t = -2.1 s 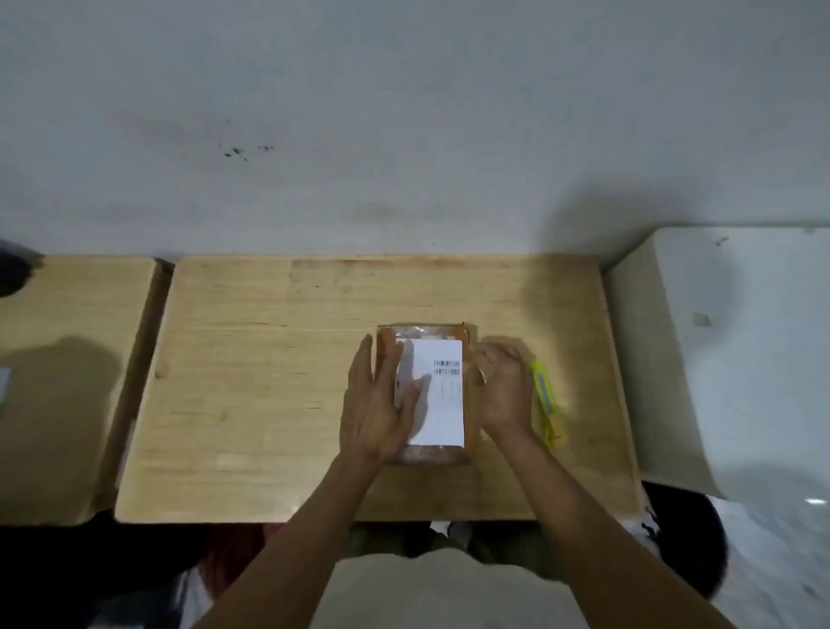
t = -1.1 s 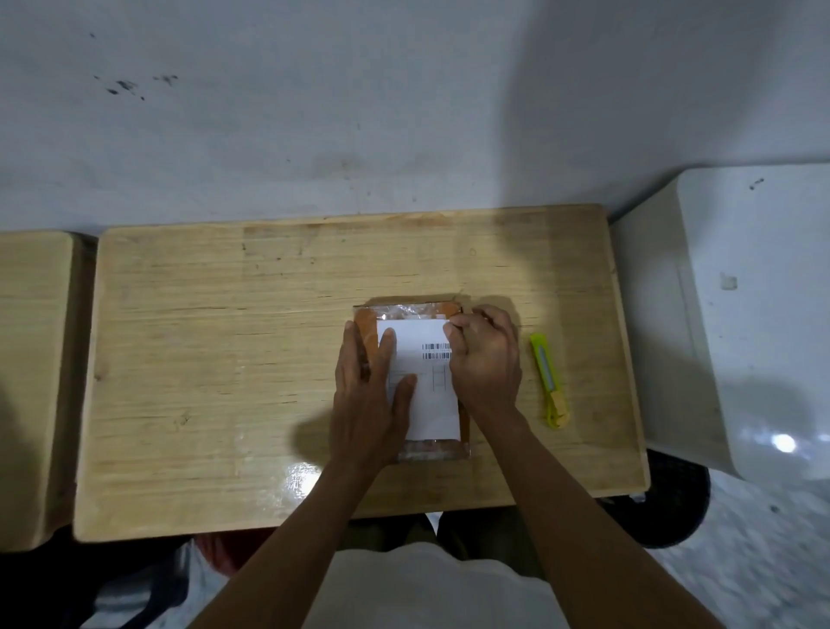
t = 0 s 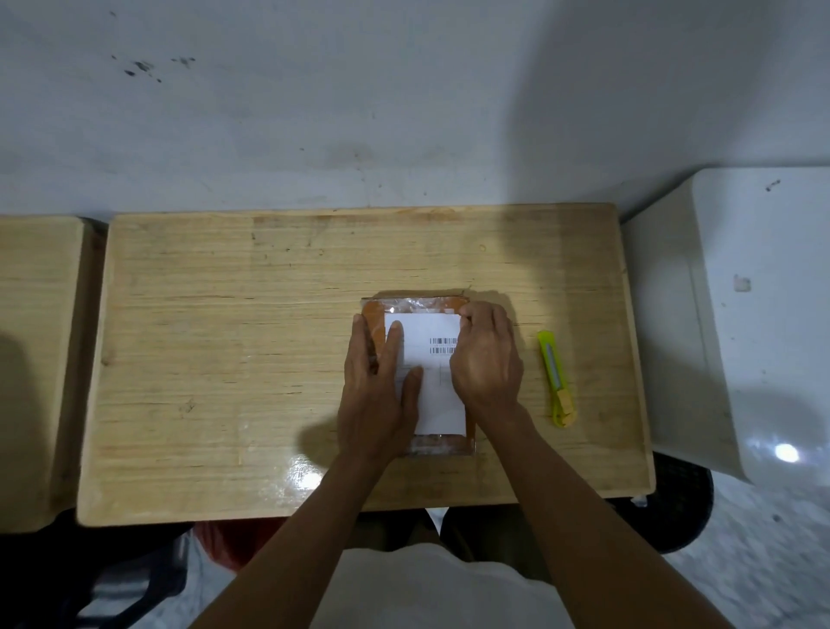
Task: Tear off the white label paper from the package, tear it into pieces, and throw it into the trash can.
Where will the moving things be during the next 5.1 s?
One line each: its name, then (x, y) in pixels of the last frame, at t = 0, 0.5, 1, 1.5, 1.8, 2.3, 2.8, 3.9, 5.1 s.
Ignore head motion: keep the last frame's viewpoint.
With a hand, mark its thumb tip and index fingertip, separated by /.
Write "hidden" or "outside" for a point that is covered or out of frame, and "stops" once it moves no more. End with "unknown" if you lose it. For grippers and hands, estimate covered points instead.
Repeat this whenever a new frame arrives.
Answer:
brown taped cardboard box: (418, 376) (418, 376) (418, 376) (418, 376) (418, 376) (420, 376) (422, 379) (424, 386) (428, 395)
white label paper: (424, 374) (424, 374) (427, 374) (427, 374) (427, 375) (428, 378) (436, 381) (432, 387) (460, 328)
left hand: (416, 370)/(391, 324) (418, 368)/(392, 321) (420, 369)/(392, 324) (419, 369)/(393, 323) (419, 368)/(393, 324) (419, 369)/(392, 324) (419, 367)/(386, 319) (453, 438)/(375, 362) (452, 442)/(378, 362)
right hand: (470, 321)/(466, 314) (468, 320)/(463, 317) (468, 316)/(467, 319) (462, 319)/(453, 316) (450, 333)/(450, 318) (449, 334)/(451, 343) (448, 346)/(450, 358) (452, 345)/(450, 359) (508, 298)/(503, 314)

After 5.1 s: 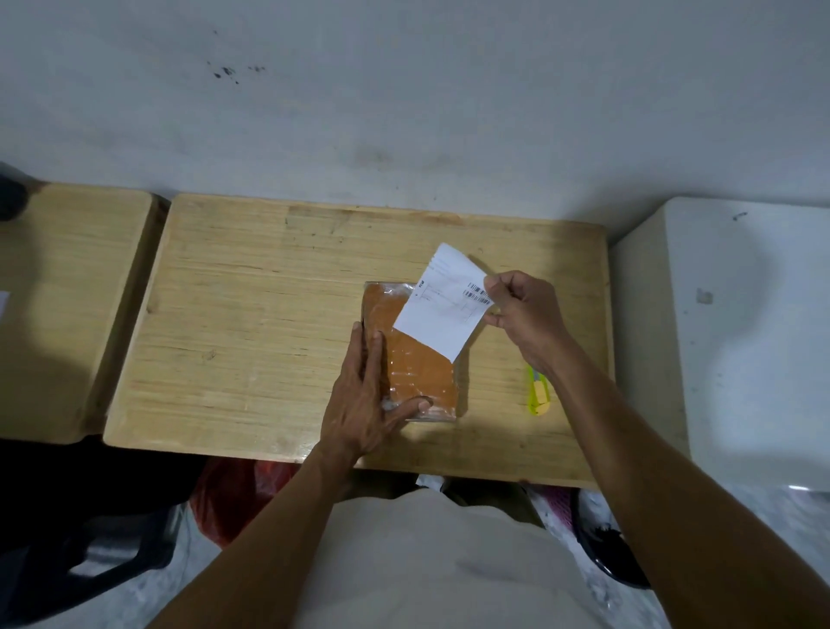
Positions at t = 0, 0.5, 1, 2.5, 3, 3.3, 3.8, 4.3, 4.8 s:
white label paper: (445, 301) (436, 309) (425, 329) (441, 304) (437, 302) (453, 320) (448, 319) (485, 300) (777, 535)
torn white paper piece: hidden hidden hidden hidden (478, 283) (465, 301) (463, 311) (599, 337) outside
left hand: (427, 399)/(373, 327) (414, 331)/(392, 285) (400, 315)/(390, 292) (421, 278)/(424, 281) (410, 271)/(424, 272) (439, 276)/(445, 278) (432, 274)/(435, 283) (476, 271)/(471, 279) (779, 506)/(765, 508)
right hand: (487, 280)/(484, 296) (484, 278)/(478, 290) (468, 304)/(465, 291) (466, 271)/(462, 281) (482, 254)/(477, 260) (462, 262)/(461, 262) (467, 273)/(461, 282) (655, 326)/(642, 332) outside

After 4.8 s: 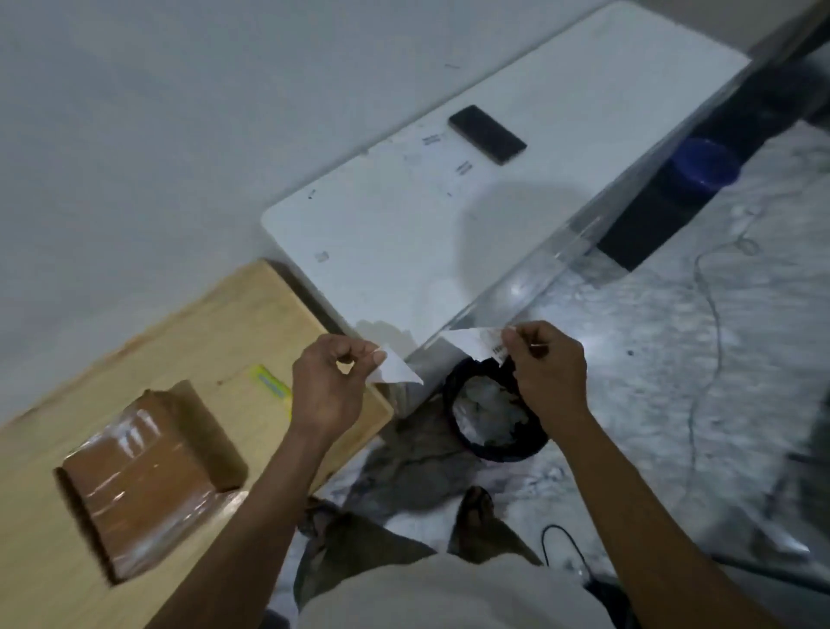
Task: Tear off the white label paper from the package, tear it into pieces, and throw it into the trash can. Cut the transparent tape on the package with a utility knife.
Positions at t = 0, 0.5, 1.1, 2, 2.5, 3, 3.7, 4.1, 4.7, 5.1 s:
brown taped cardboard box: (143, 480) (143, 480) (143, 480) (143, 480) (143, 480) (143, 480) (162, 474) stops
white label paper: (394, 367) (538, 364) hidden hidden hidden hidden hidden hidden hidden hidden
torn white paper piece: (476, 341) (581, 371) hidden hidden hidden hidden hidden hidden hidden hidden
yellow-green utility knife: (276, 386) (276, 386) (276, 386) (276, 386) (276, 386) (276, 386) (265, 384) (248, 381) (116, 393) (150, 386)
left hand: (380, 351)/(374, 359) (525, 359)/(524, 363) (528, 358)/(505, 343) (460, 430)/(429, 412) (217, 574)/(177, 550) (107, 560)/(88, 557) (141, 474)/(81, 493) (136, 476)/(83, 485) (152, 464)/(89, 487) (167, 444)/(86, 484)
right hand: (510, 328)/(510, 338) (601, 368)/(599, 375) (565, 366)/(580, 363) (505, 392)/(505, 386) (262, 492)/(270, 468) (196, 448)/(204, 423) (259, 388)/(265, 371) (243, 384)/(251, 377) (121, 399)/(99, 392) (147, 393)/(136, 389)

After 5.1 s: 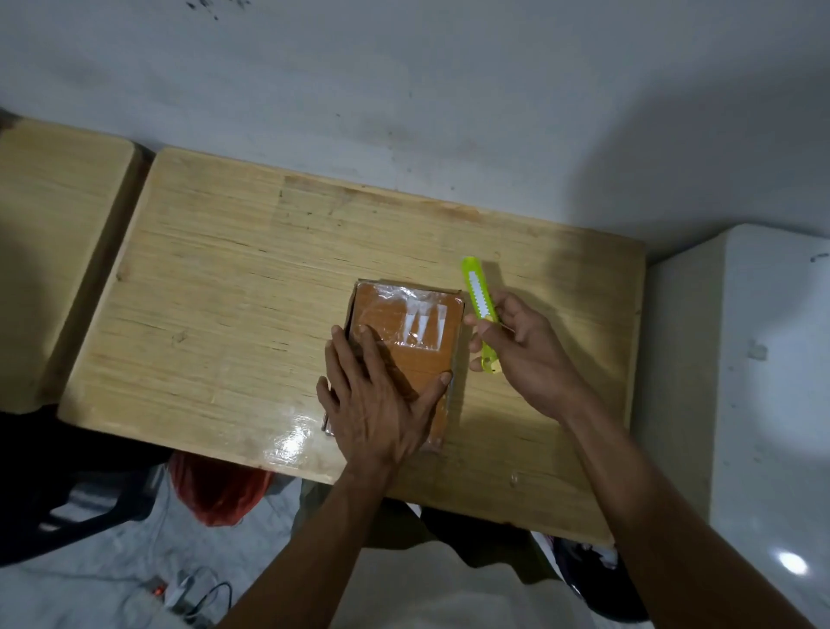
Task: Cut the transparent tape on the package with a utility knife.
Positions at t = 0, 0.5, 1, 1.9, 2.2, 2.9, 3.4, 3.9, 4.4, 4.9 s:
yellow-green utility knife: (481, 311) (444, 286) (411, 280) (403, 280) (404, 281) (410, 282) (438, 287) (472, 291) (516, 292) (519, 353)
right hand: (478, 321)/(470, 302) (456, 294)/(440, 270) (422, 281)/(406, 261) (433, 285)/(400, 259) (430, 284)/(402, 265) (431, 281)/(407, 264) (442, 300)/(437, 276) (493, 305)/(475, 286) (537, 306)/(521, 283) (519, 369)/(509, 373)

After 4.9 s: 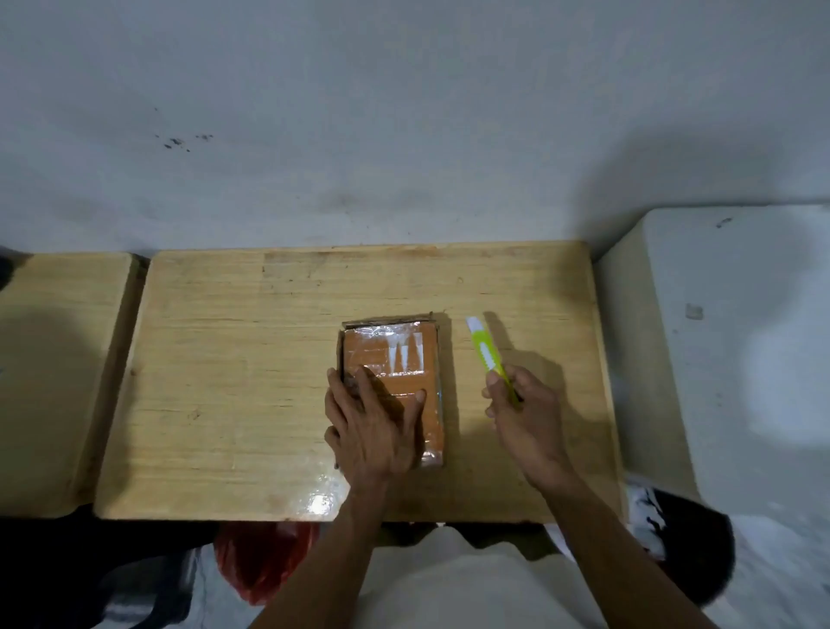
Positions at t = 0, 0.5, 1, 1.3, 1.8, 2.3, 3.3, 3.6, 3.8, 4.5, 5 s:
brown taped cardboard box: (390, 392) (387, 398) (375, 400) (370, 402) (378, 403) stops
yellow-green utility knife: (493, 359) (449, 437) (442, 412) (433, 370) (418, 343) (481, 394) (455, 380) (452, 376) (452, 377) (464, 401) (455, 379)
left hand: (420, 394)/(357, 367) (398, 370)/(373, 313) (372, 380)/(370, 328) (355, 403)/(332, 353) (367, 418)/(327, 382) (408, 388)/(366, 337) stops
right hand: (492, 372)/(485, 377) (445, 447)/(435, 464) (434, 424)/(427, 434) (434, 378)/(432, 401) (425, 353)/(429, 371) (481, 401)/(480, 398) (453, 406)/(468, 366) (448, 409)/(467, 369) (441, 411)/(467, 368) (464, 432)/(473, 392) (454, 404)/(463, 369)

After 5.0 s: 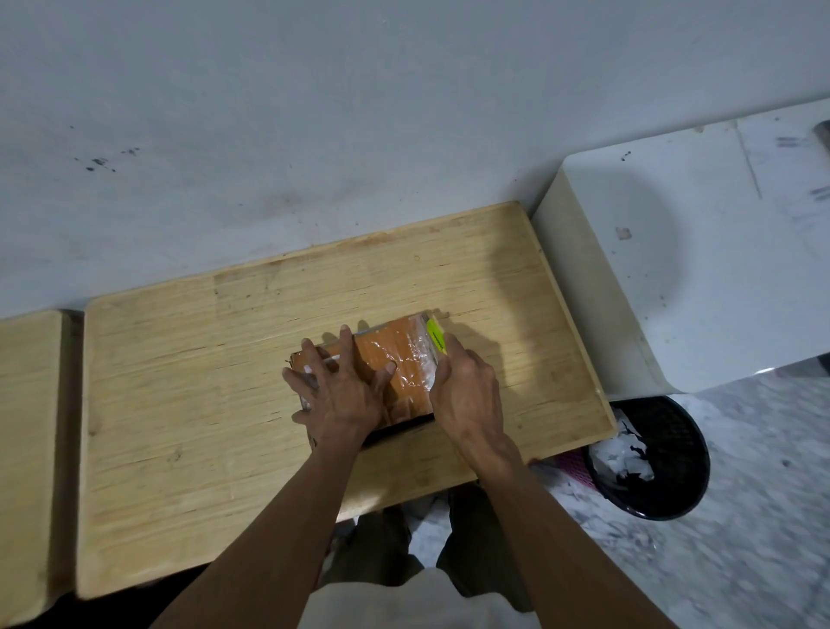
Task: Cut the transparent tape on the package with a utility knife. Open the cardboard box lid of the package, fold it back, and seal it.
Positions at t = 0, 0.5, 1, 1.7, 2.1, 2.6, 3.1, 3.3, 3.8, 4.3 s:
brown taped cardboard box: (370, 380) (369, 380) (368, 383) (371, 382) (371, 385) (371, 385) (375, 382) (375, 386) (380, 390) (379, 397)
yellow-green utility knife: (438, 338) (435, 335) (437, 354) (445, 383) (452, 403) (460, 429) (480, 445) (508, 412) (521, 351) (514, 340)
left hand: (392, 362)/(346, 327) (392, 361)/(346, 327) (391, 362)/(345, 328) (391, 363)/(344, 328) (392, 366)/(347, 329) (393, 368)/(349, 328) (394, 366)/(350, 329) (395, 367)/(351, 330) (391, 374)/(345, 332) (367, 398)/(309, 365)
right hand: (443, 361)/(443, 328) (441, 361)/(440, 326) (440, 376)/(442, 342) (453, 407)/(455, 373) (457, 429)/(457, 394) (455, 451)/(463, 424) (482, 467)/(478, 445) (509, 414)/(505, 440) (524, 364)/(515, 354) (516, 354)/(526, 362)

